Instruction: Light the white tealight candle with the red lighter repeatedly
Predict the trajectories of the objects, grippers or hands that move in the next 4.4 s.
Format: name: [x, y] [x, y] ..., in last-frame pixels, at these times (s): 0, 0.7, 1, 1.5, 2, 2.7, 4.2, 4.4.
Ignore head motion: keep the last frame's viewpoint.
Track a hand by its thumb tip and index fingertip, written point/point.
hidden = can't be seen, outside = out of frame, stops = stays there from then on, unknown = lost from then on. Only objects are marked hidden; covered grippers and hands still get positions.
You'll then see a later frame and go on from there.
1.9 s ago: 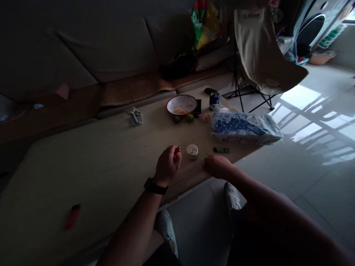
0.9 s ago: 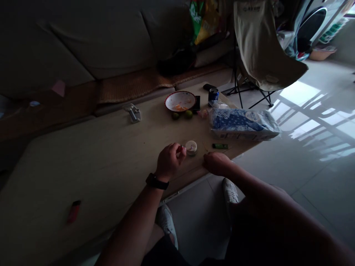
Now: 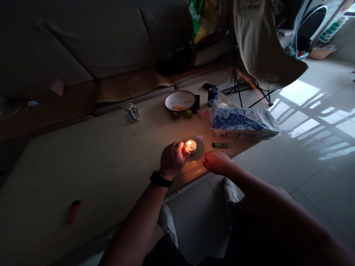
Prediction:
red lighter: [184, 149] [180, 149] [171, 143] [171, 142] [171, 142] [171, 142] [182, 148] [183, 149]
left hand: [186, 149]/[185, 151] [182, 146]/[182, 150] [169, 142]/[175, 147] [168, 140]/[174, 145] [170, 141]/[175, 146] [168, 141]/[174, 147] [183, 148]/[182, 150] [186, 149]/[184, 151]

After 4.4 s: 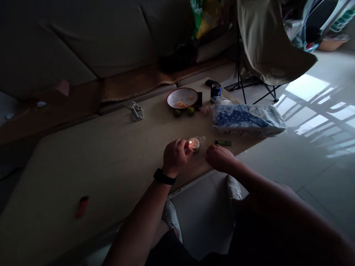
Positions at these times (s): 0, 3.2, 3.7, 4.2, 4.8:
red lighter: [186, 146] [187, 147] [187, 146] [181, 144] [168, 138]
left hand: [189, 147]/[187, 149] [189, 146]/[187, 148] [190, 147]/[188, 149] [185, 143]/[183, 146] [166, 136]/[172, 142]

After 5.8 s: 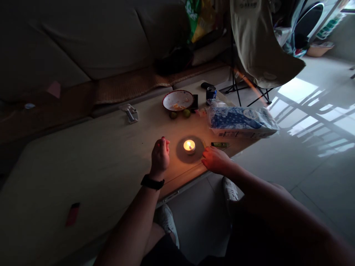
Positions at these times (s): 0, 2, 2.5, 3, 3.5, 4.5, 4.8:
red lighter: [165, 140] [172, 144] [180, 150] stops
left hand: [163, 139]/[168, 144] [176, 143]/[175, 150] [184, 149]/[181, 152] stops

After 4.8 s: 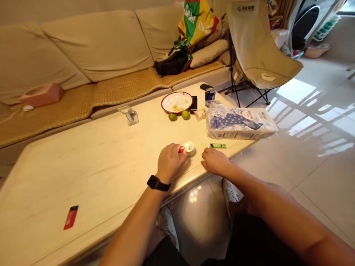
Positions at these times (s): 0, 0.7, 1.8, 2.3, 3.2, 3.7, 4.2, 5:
red lighter: [181, 149] [169, 142] [183, 150] [181, 149] [167, 142] [167, 143] [168, 144] [182, 149]
left hand: [185, 150]/[181, 153] [169, 143]/[173, 146] [185, 151]/[183, 153] [184, 150]/[181, 152] [166, 141]/[171, 147] [166, 142]/[171, 148] [169, 143]/[172, 149] [185, 150]/[182, 153]

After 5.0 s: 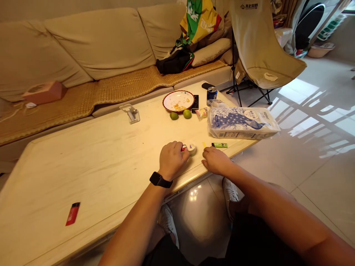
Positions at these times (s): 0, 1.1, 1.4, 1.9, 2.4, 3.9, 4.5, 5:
red lighter: [184, 148] [170, 142] [165, 143] [164, 144] [164, 144] [168, 142] [182, 149] [178, 146]
left hand: [186, 149]/[183, 152] [168, 142]/[173, 147] [161, 138]/[169, 145] [160, 137]/[168, 145] [160, 138]/[168, 145] [171, 142]/[172, 149] [185, 149]/[183, 153] [181, 146]/[180, 151]

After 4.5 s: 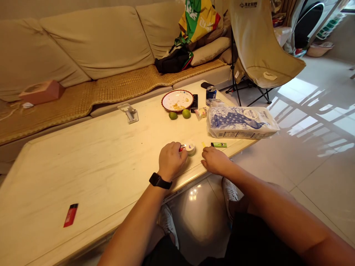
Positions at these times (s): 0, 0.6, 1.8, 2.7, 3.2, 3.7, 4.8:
red lighter: [181, 149] [177, 146] [160, 146] [161, 146] [180, 149] [182, 148] [162, 146]
left hand: [184, 149]/[182, 153] [180, 146]/[179, 151] [156, 138]/[163, 144] [157, 138]/[165, 145] [184, 149]/[180, 154] [186, 150]/[184, 153] [159, 137]/[165, 144]

